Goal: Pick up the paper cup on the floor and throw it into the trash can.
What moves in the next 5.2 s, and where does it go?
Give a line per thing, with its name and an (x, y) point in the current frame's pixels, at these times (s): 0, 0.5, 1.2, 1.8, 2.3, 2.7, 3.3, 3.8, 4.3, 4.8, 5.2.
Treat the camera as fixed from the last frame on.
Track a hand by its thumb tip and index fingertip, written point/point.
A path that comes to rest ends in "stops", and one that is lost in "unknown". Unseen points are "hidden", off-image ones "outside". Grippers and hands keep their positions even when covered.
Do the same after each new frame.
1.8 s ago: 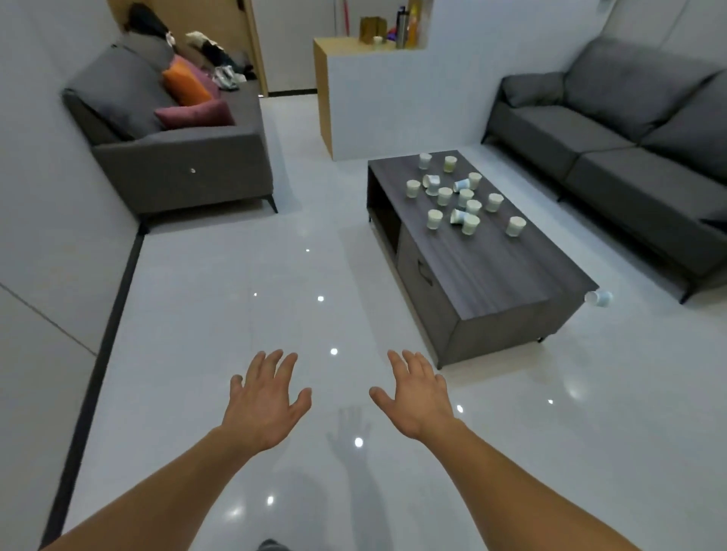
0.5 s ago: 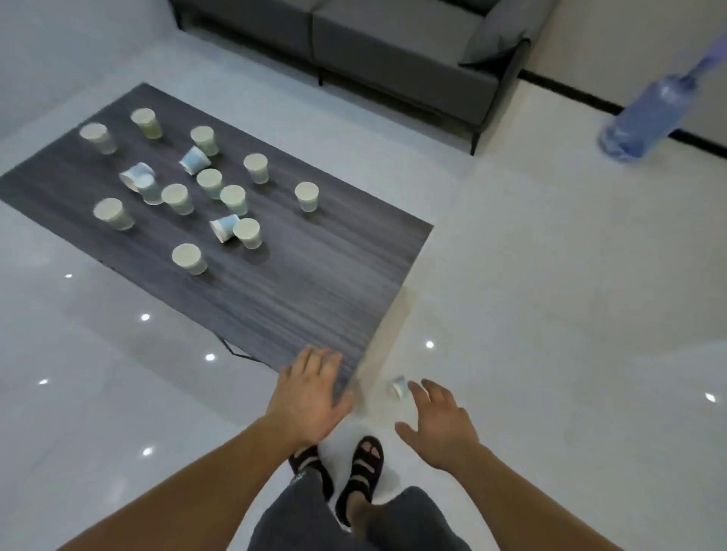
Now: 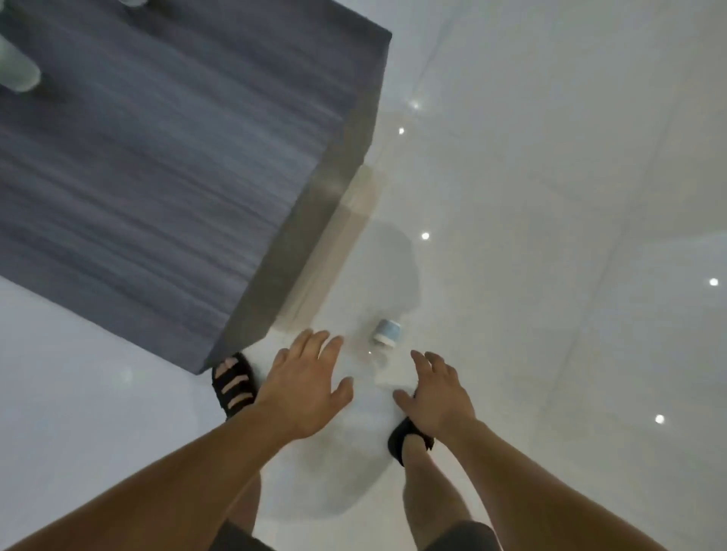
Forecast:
blue and white paper cup: (387, 332) (387, 332) (378, 349) (139, 443) outside outside outside hidden hidden hidden hidden
blue and white paper cup: (16, 66) (16, 66) (16, 66) (16, 66) (16, 66) (4, 58) outside outside hidden hidden hidden
left hand: (351, 372)/(339, 329) (384, 343)/(374, 321) (367, 375)/(364, 323) (173, 462)/(105, 409) outside outside outside unknown
right hand: (398, 387)/(416, 346) (391, 347)/(410, 326) (372, 365)/(382, 336) (123, 416)/(171, 346) outside outside outside outside unknown

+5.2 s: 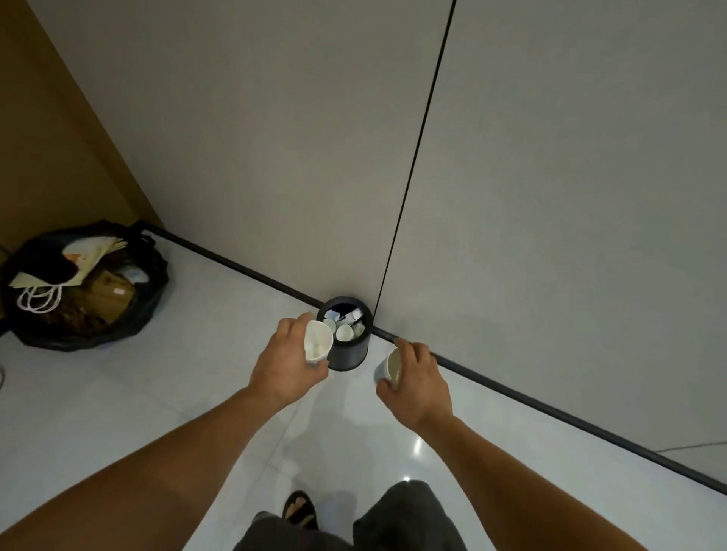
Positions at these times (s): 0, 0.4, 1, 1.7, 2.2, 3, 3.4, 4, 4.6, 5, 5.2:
blue and white paper cup: (317, 341) (320, 297) (335, 315) (335, 318) (335, 318) hidden hidden hidden hidden hidden hidden
blue and white paper cup: (389, 368) (362, 323) (344, 326) (347, 320) (347, 320) hidden hidden hidden hidden hidden hidden
left hand: (329, 362)/(310, 314) (328, 312)/(319, 275) (335, 327)/(335, 304) (341, 335)/(340, 313) (339, 326)/(337, 308) (379, 298)/(386, 280) (448, 381)/(475, 355) outside unknown
right hand: (377, 377)/(396, 336) (350, 326)/(366, 301) (338, 328)/(349, 314) (343, 331)/(354, 316) (343, 327)/(355, 313) (391, 318)/(422, 314) (454, 432)/(504, 451) unknown

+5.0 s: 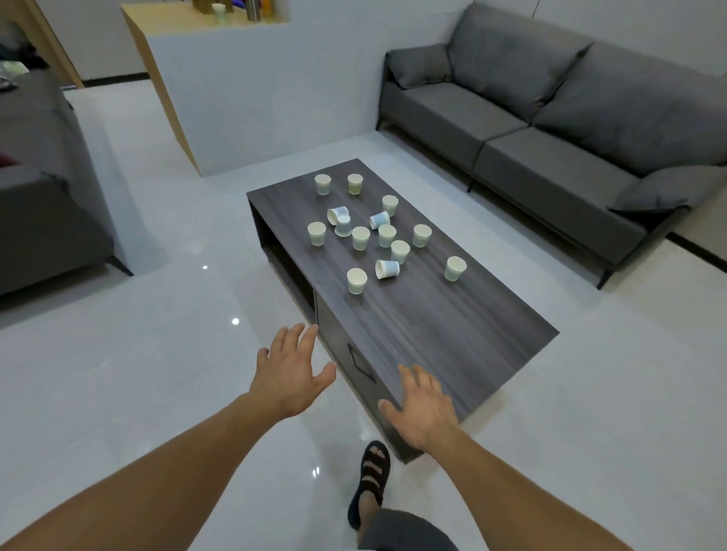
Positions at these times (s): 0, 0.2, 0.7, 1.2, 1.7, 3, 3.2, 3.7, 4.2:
blue and white paper cup: (357, 281) (357, 281) (357, 281) (357, 281) (347, 271) (218, 244) (107, 307) outside outside
blue and white paper cup: (387, 269) (387, 269) (387, 269) (387, 269) (387, 269) (250, 238) (173, 276) outside outside
left hand: (331, 360)/(312, 322) (336, 298)/(316, 268) (325, 258)/(315, 232) (326, 258)/(325, 237) (344, 264)/(344, 248) (229, 247)/(201, 227) (129, 308)/(72, 292) outside outside
right hand: (381, 397)/(403, 360) (379, 333)/(395, 303) (357, 278)/(373, 259) (346, 277)/(358, 255) (339, 258)/(354, 256) (255, 248)/(243, 227) (183, 289)/(157, 265) outside outside

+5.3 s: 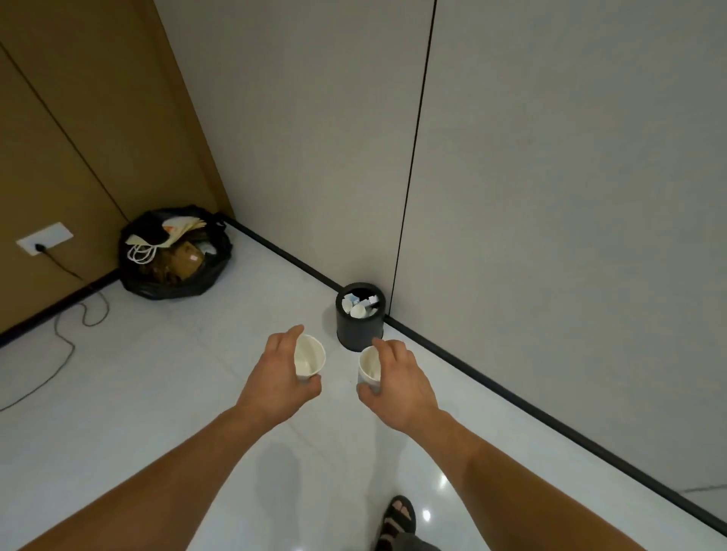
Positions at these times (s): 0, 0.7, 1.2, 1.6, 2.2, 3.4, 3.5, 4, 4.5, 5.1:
blue and white paper cup: (308, 357) (329, 252) (344, 264) (350, 299) (353, 305) hidden hidden hidden hidden hidden
blue and white paper cup: (370, 367) (362, 261) (361, 275) (359, 303) (367, 306) (367, 306) (367, 306) hidden hidden hidden
left hand: (322, 377)/(298, 324) (335, 264)/(328, 237) (345, 272)/(346, 253) (349, 308)/(351, 291) (356, 312)/(358, 297) (368, 258)/(372, 244) (372, 252)/(378, 238) (397, 264)/(422, 248) outside unknown
right hand: (358, 381)/(375, 336) (352, 270)/(366, 248) (353, 278)/(367, 268) (351, 305)/(364, 296) (359, 310)/(371, 297) (374, 264)/(393, 259) (376, 259)/(396, 254) (399, 285)/(437, 294) outside unknown

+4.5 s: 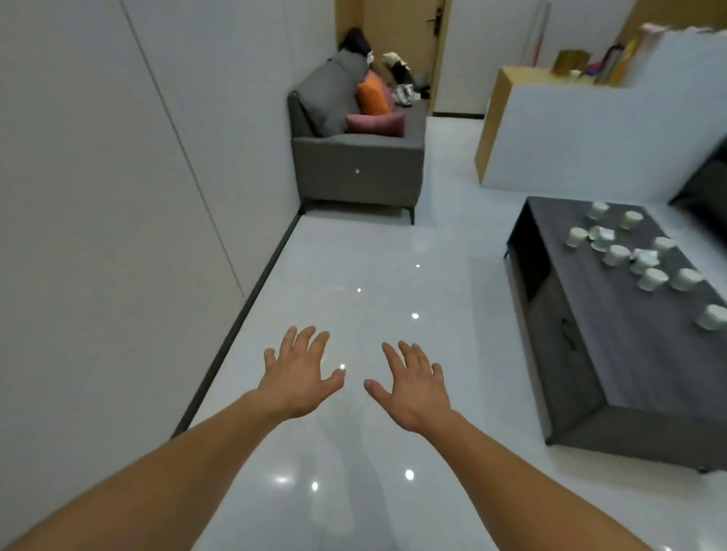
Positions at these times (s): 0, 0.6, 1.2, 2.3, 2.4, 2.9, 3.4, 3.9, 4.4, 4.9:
blue and white paper cup: (652, 278) (652, 278) (652, 278) (652, 278) (652, 278) (652, 278) (659, 270) (656, 274) (630, 224) (531, 183)
blue and white paper cup: (712, 317) (712, 317) (712, 317) (712, 317) (712, 317) (712, 317) (712, 317) (703, 315) (654, 240) (563, 190)
left hand: (342, 366)/(324, 327) (518, 289)/(507, 264) (587, 236)/(586, 219) (643, 201)/(652, 192) (652, 201)/(660, 193) (646, 247)/(655, 243) (657, 262)/(672, 259) (659, 266)/(673, 261) (637, 220)/(643, 206) (539, 182)/(532, 164)
right hand: (369, 376)/(388, 339) (543, 312)/(568, 297) (601, 272)/(627, 271) (652, 227)/(678, 231) (659, 229)/(684, 232) (652, 266)/(679, 268) (664, 247)/(673, 264) (698, 309)/(718, 310) (653, 238)/(662, 233) (564, 191)/(562, 180)

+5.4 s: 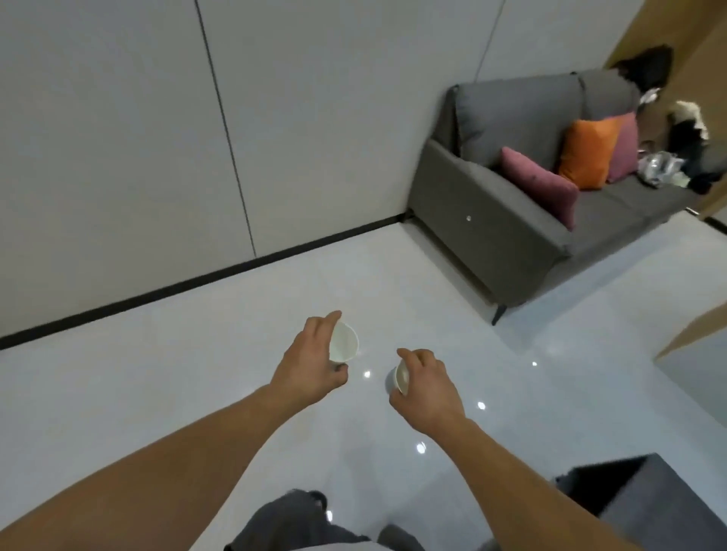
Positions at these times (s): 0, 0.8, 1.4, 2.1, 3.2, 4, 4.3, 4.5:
blue and white paper cup: (342, 343) outside outside outside outside outside stops
blue and white paper cup: (399, 378) outside outside outside outside outside stops
left hand: (348, 365)/(336, 309) outside outside outside outside outside outside outside
right hand: (394, 388)/(400, 347) outside outside outside outside outside outside outside

